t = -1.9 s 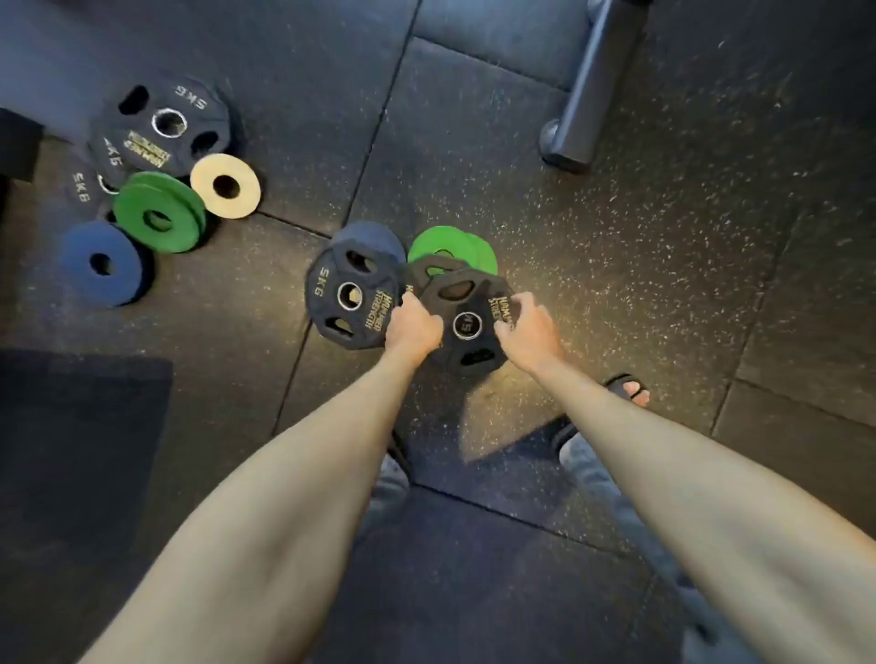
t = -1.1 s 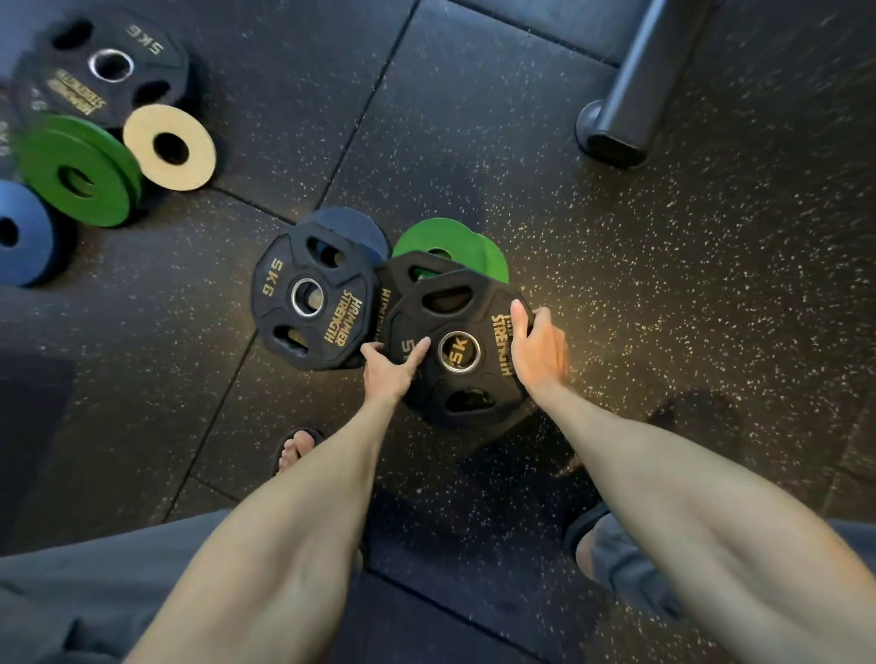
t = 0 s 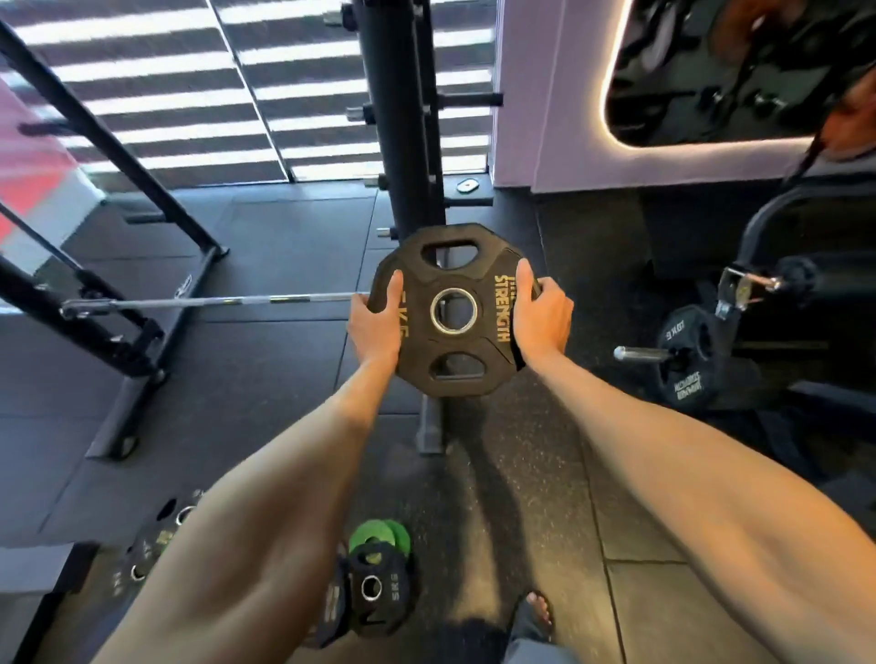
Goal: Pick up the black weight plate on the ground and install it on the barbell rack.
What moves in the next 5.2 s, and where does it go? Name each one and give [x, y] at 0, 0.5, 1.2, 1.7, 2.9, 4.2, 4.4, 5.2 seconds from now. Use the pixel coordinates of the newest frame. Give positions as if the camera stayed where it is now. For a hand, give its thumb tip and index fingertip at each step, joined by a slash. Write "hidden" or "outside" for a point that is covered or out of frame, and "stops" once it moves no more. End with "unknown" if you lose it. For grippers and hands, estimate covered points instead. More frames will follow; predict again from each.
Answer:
black 5 kg weight plate: [454, 311] [599, 21] outside outside outside outside outside hidden
left hand: [400, 267]/[391, 295] outside/[516, 6] outside outside outside outside outside [580, 221]/[586, 222]
right hand: [534, 256]/[525, 291] outside/[695, 14] outside outside outside outside outside [555, 197]/[553, 208]

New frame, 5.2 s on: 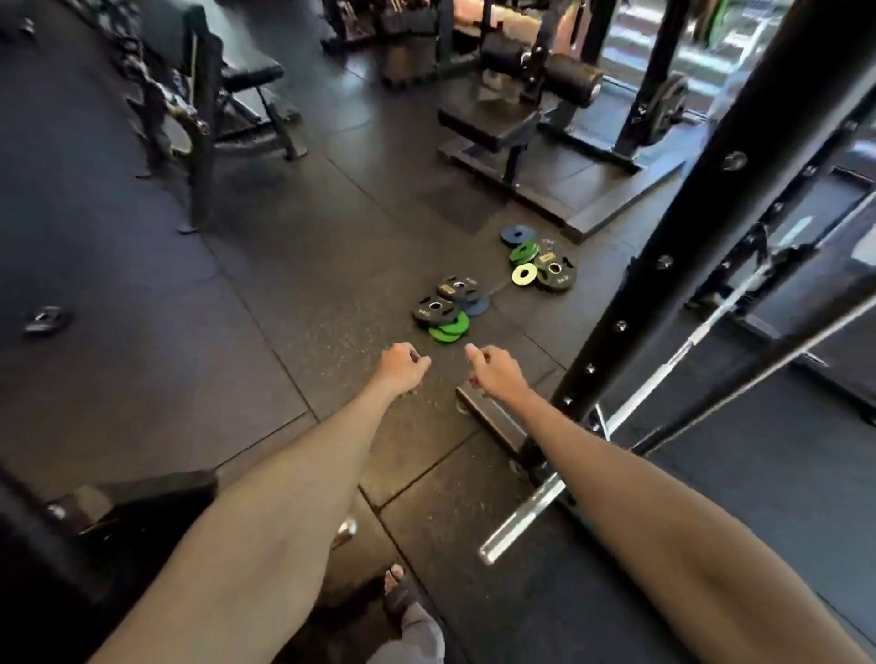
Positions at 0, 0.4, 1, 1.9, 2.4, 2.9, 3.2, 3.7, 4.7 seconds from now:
black 5 kg weight plate: [435, 311] [435, 311] [435, 311] [435, 311] [435, 311] [430, 309] [423, 292] [473, 178] outside
left hand: [418, 353]/[412, 362] [343, 306]/[338, 313] [389, 200]/[383, 204] [405, 238]/[402, 239] [414, 290]/[411, 289] [416, 302]/[417, 295] [408, 280]/[410, 276] [458, 168]/[460, 166] outside
right hand: [455, 339]/[459, 364] [366, 297]/[376, 311] [406, 207]/[407, 219] [418, 245]/[418, 252] [440, 303]/[449, 310] [445, 313]/[449, 314] [440, 297]/[448, 302] [489, 178]/[497, 179] outside

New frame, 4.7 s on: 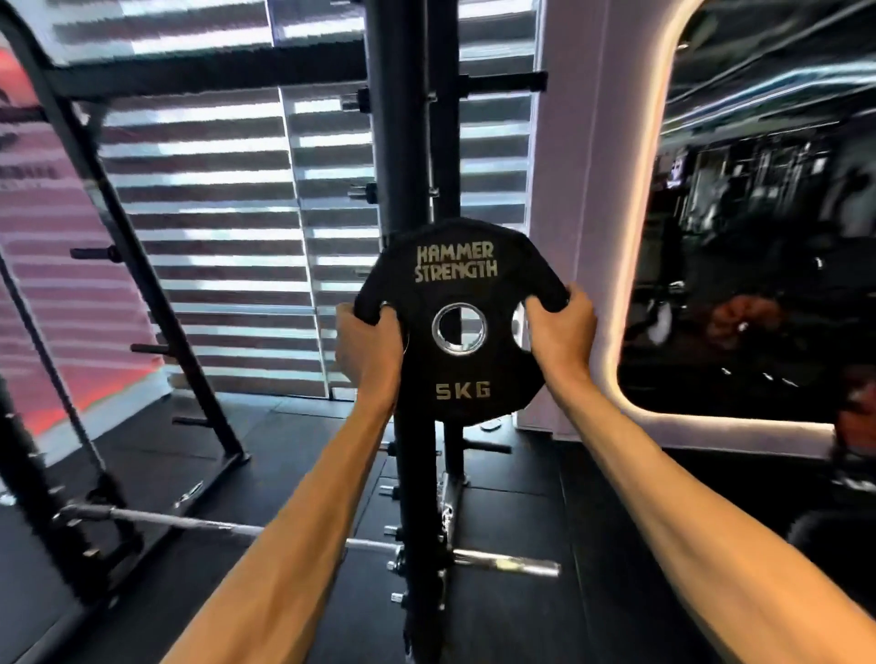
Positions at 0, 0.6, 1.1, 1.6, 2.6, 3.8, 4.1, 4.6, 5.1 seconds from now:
black 5 kg weight plate: [458, 327] [597, 295] [574, 279] [553, 268] [519, 265] [493, 267] [478, 267] [483, 258] [482, 273]
left hand: [379, 308]/[369, 314] [547, 272]/[539, 275] [538, 262]/[533, 263] [528, 253]/[521, 255] [514, 250]/[507, 252] [506, 243]/[502, 241] [492, 240]/[487, 235] [495, 241]/[485, 237] [511, 363]/[509, 365]
right hand: [531, 296]/[538, 290] [656, 275]/[664, 271] [613, 257]/[618, 256] [582, 250]/[588, 251] [540, 251]/[544, 249] [511, 258]/[507, 261] [495, 261]/[492, 266] [495, 278]/[486, 286] [506, 365]/[505, 380]

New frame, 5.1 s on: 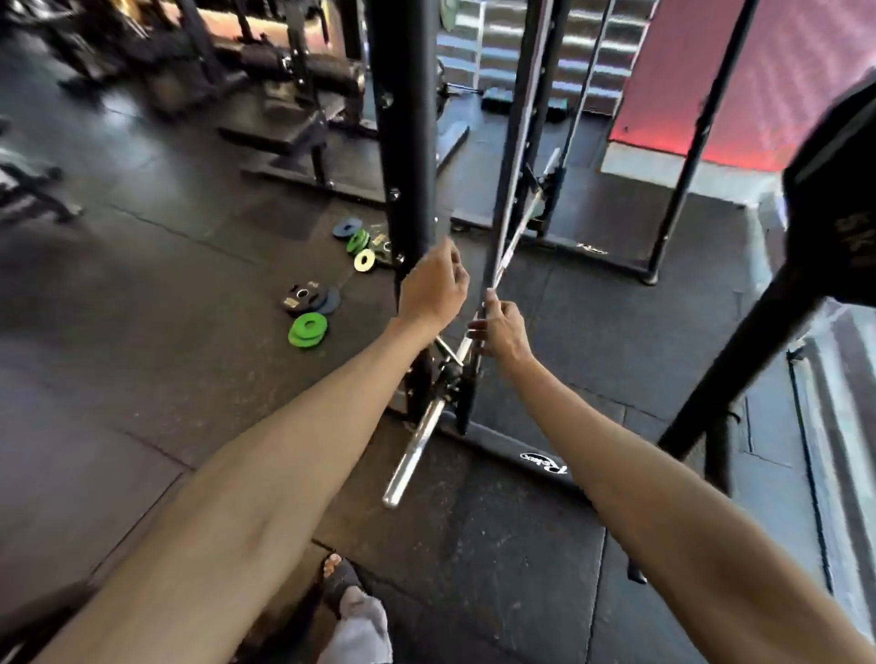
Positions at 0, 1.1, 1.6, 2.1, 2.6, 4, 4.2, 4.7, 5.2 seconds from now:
black 5 kg weight plate: [302, 296] [302, 296] [302, 296] [302, 296] [302, 296] [296, 245] [294, 197] [268, 42] outside
left hand: [443, 270]/[440, 267] [168, 256]/[170, 263] [192, 193]/[194, 199] [215, 182]/[215, 184] [247, 221]/[246, 220] [293, 235]/[294, 233] [293, 188]/[296, 187] [283, 36]/[284, 35] outside
right hand: [475, 289]/[470, 309] [215, 245]/[225, 256] [232, 196]/[239, 205] [243, 198]/[246, 207] [269, 236]/[271, 243] [308, 251]/[313, 253] [305, 200]/[311, 204] [264, 35]/[268, 37] outside

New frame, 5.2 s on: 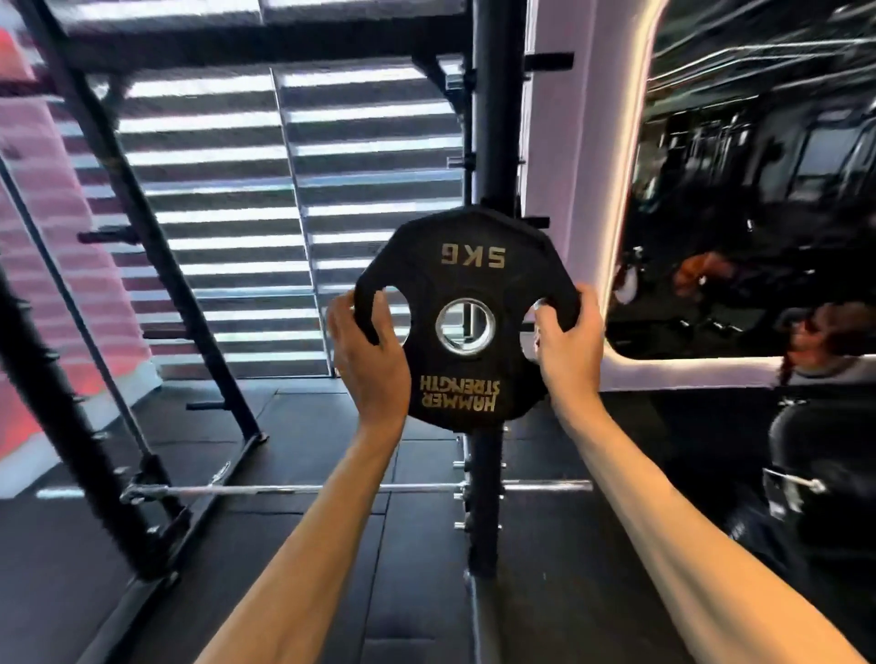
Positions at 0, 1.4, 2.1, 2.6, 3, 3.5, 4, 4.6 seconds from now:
black 5 kg weight plate: [465, 326] [629, 233] [606, 222] [573, 220] [555, 223] [541, 227] [518, 228] [512, 225]
left hand: [392, 292]/[383, 292] [599, 214]/[594, 216] [594, 209]/[587, 212] [570, 207]/[566, 211] [560, 208]/[559, 211] [554, 211]/[554, 211] [536, 205]/[527, 212] [550, 264]/[548, 268]
right hand: [557, 301]/[564, 286] [661, 220]/[664, 216] [624, 209]/[626, 206] [584, 209]/[587, 203] [561, 211]/[563, 205] [545, 213]/[541, 209] [528, 219]/[519, 211] [541, 266]/[527, 274]

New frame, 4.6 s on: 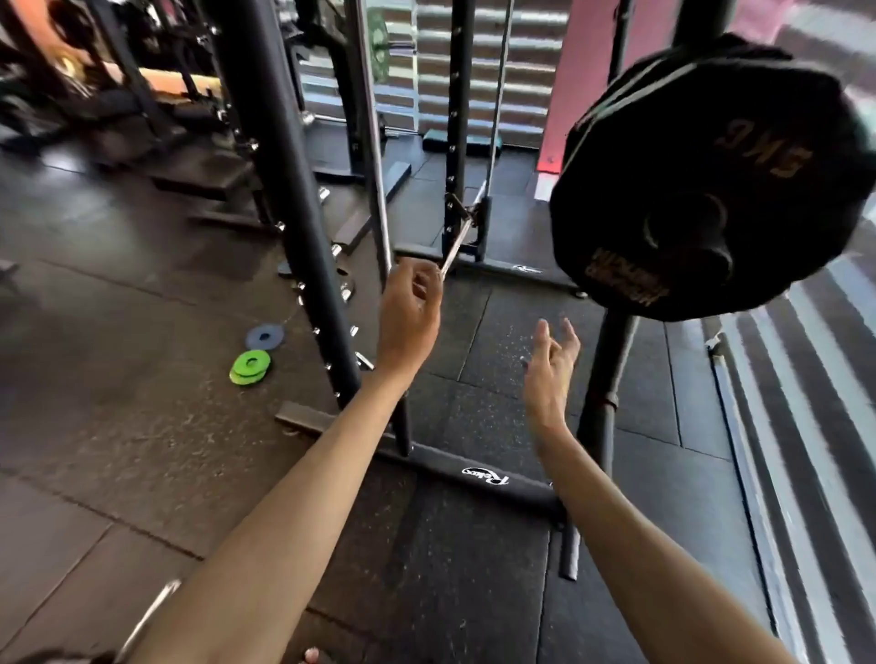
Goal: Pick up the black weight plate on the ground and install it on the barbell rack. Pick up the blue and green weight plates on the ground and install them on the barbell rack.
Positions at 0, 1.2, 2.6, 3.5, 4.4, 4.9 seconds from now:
small blue weight plate: [264, 337] [264, 337] [264, 337] [264, 337] [263, 330] [224, 322]
small green weight plate: [252, 363] [252, 363] [252, 363] [252, 363] [251, 349] [226, 331]
left hand: [429, 277]/[429, 282] [50, 422]/[52, 429] [158, 269]/[157, 273] [244, 333]/[256, 329] [246, 336]/[256, 331] [226, 323]/[226, 322]
right hand: [525, 325]/[541, 324] [90, 395]/[94, 399] [177, 274]/[178, 282] [236, 342]/[245, 346] [238, 340]/[250, 349] [223, 328]/[228, 332]

